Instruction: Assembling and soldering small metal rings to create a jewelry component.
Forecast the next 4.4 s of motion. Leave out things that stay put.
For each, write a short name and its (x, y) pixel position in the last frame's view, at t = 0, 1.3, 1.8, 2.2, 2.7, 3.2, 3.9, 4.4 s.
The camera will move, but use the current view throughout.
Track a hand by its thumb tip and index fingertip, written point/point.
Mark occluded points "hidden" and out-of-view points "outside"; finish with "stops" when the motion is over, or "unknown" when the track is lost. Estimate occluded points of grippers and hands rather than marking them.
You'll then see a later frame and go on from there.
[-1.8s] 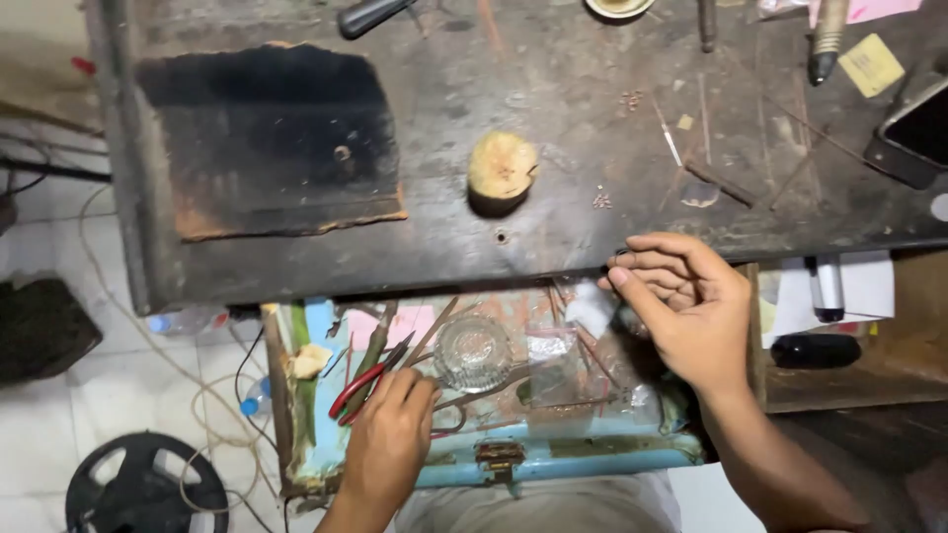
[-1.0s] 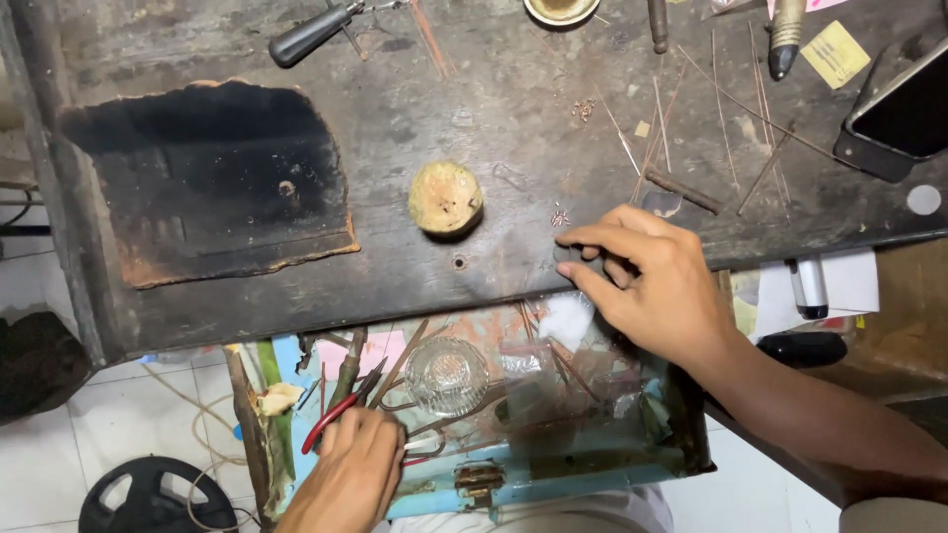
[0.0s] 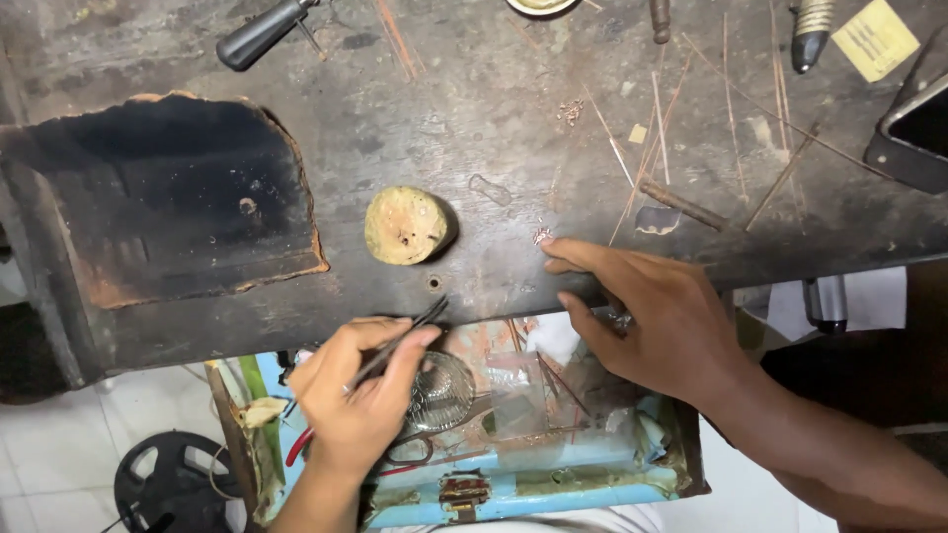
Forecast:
dark metal tweezers: (397, 342) (493, 309) (491, 306) (490, 303) (502, 322) (503, 324) (491, 294) (492, 293)
left hand: (432, 332)/(405, 332) (514, 287)/(506, 296) (512, 287)/(504, 292) (512, 283)/(507, 290) (532, 305)/(520, 310) (535, 307)/(524, 314) (517, 274)/(509, 279) (519, 276)/(510, 278)
right hand: (566, 298)/(548, 244) (574, 263)/(569, 237) (568, 257)/(565, 234) (569, 259)/(566, 234) (583, 253)/(572, 226) stops

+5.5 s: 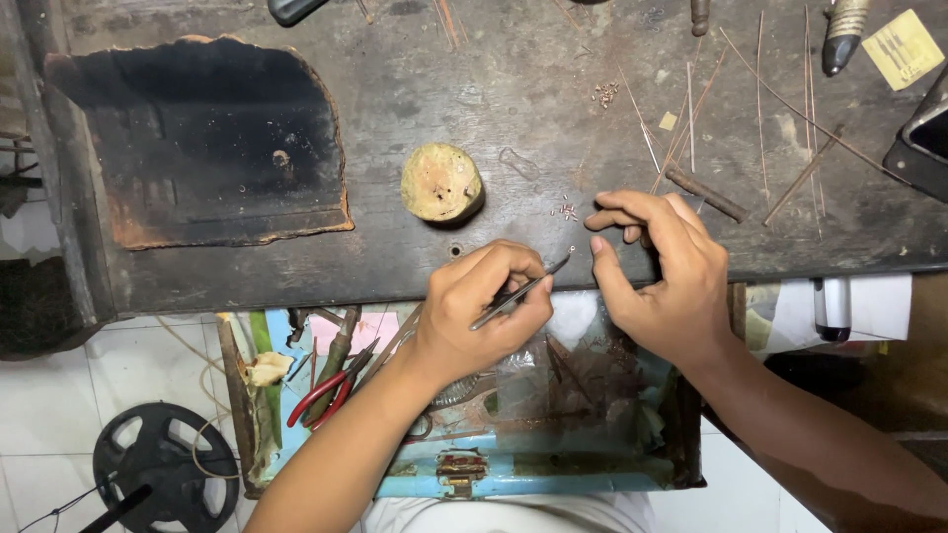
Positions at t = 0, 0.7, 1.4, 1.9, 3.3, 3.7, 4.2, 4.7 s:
dark metal tweezers: (521, 292) (523, 260) (517, 293) (519, 294) (511, 274) (528, 296) stops
left hand: (554, 275)/(542, 287) (550, 242)/(541, 245) (546, 272)/(532, 287) (545, 272)/(531, 289) (531, 246)/(525, 255) (557, 274)/(547, 284) stops

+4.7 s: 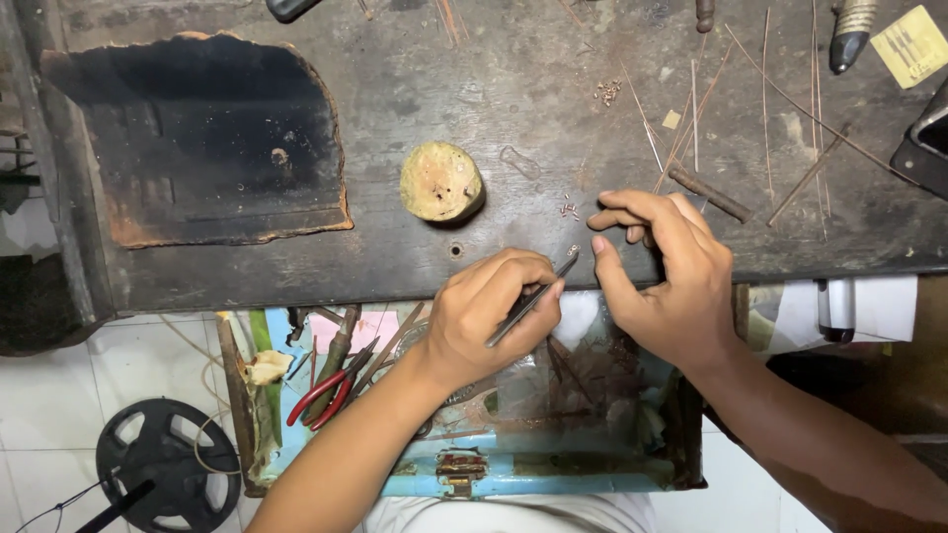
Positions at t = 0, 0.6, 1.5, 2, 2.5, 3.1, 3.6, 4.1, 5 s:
dark metal tweezers: (533, 301) (523, 268) (524, 296) (530, 300) (533, 296) (523, 264) (520, 266) (522, 294) (533, 297)
left hand: (561, 280)/(554, 287) (546, 244)/(541, 250) (558, 276)/(549, 282) (561, 283)/(551, 291) (561, 279)/(554, 287) (544, 241)/(541, 245) (542, 241)/(536, 247) (557, 270)/(548, 279) (565, 283)/(556, 288)

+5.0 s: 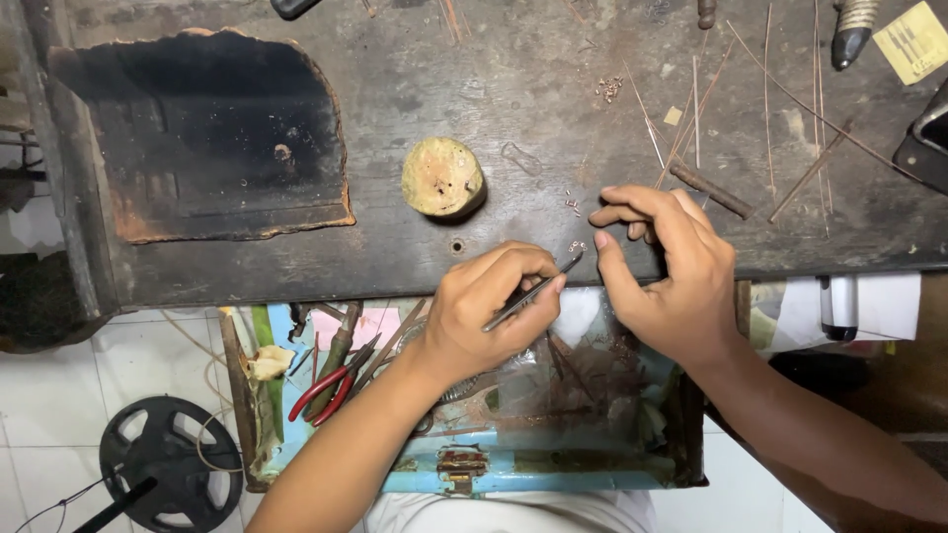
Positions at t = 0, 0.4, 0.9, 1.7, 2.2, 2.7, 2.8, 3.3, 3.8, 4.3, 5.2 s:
dark metal tweezers: (533, 292) (534, 291) (523, 255) (524, 255) (532, 293) (532, 294) (533, 293) (518, 269) (528, 252) (526, 254) (532, 295)
left hand: (566, 278)/(556, 283) (565, 277)/(558, 282) (544, 234)/(542, 234) (544, 232)/(542, 236) (563, 274)/(554, 285) (564, 275)/(554, 285) (565, 275)/(556, 286) (545, 252)/(539, 258) (551, 232)/(546, 232) (546, 231)/(543, 237) (565, 272)/(555, 283)

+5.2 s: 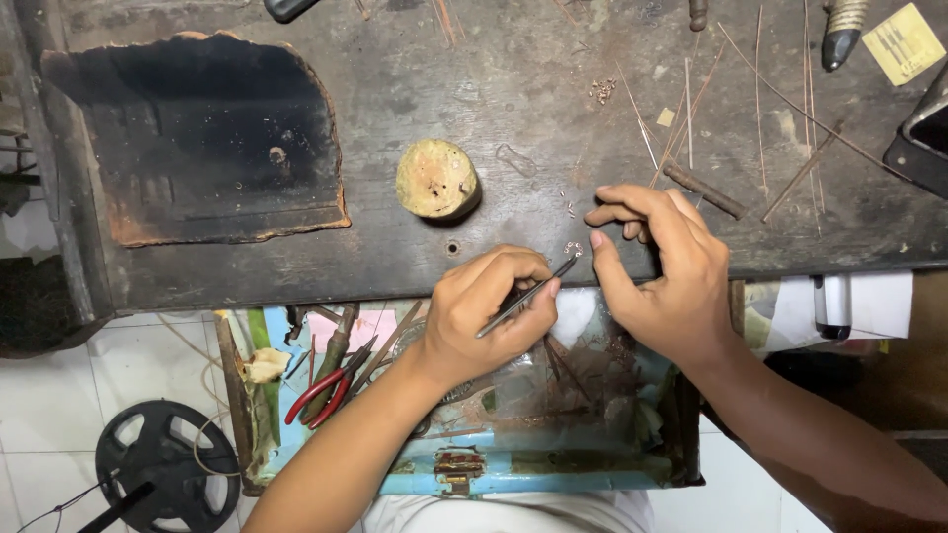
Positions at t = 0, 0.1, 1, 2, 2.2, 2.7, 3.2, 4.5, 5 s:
dark metal tweezers: (527, 296) (526, 295) (522, 257) (524, 256) (514, 280) (523, 291) (525, 290) (525, 303) (524, 301)
left hand: (559, 273)/(549, 284) (556, 272)/(546, 283) (544, 235)/(541, 238) (547, 236)/(542, 239) (545, 254)/(537, 264) (558, 272)/(545, 283) (557, 271)/(545, 282) (554, 279)/(546, 291) (552, 277)/(545, 289)

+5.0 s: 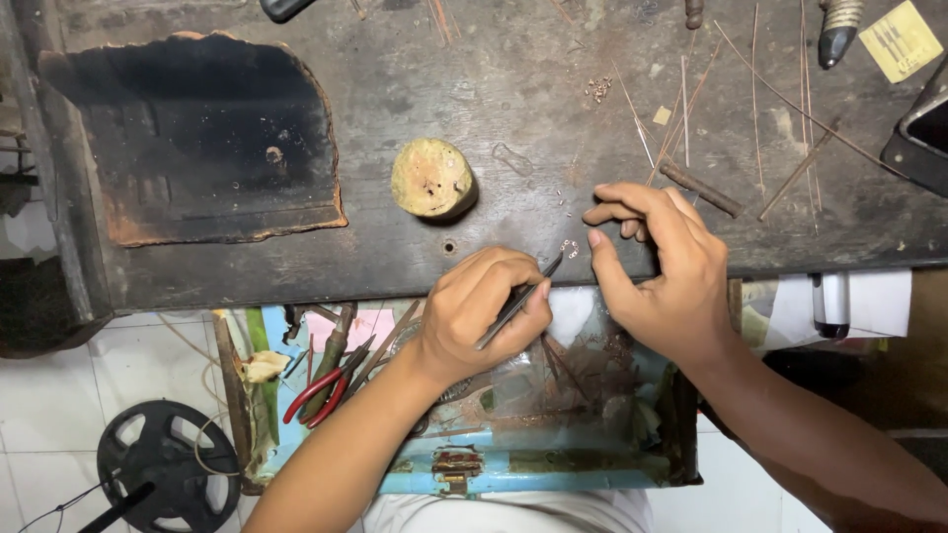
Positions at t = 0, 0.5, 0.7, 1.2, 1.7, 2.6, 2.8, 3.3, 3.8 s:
dark metal tweezers: (520, 301) (519, 258) (521, 255) (510, 251) (503, 246) (499, 264) (507, 293) stops
left hand: (548, 276)/(541, 288) (538, 237)/(535, 237) (542, 235)/(537, 235) (532, 228)/(529, 228) (519, 223)/(516, 227) (523, 238)/(521, 244) (536, 269)/(528, 278) (542, 274)/(536, 285) (543, 271)/(535, 286)

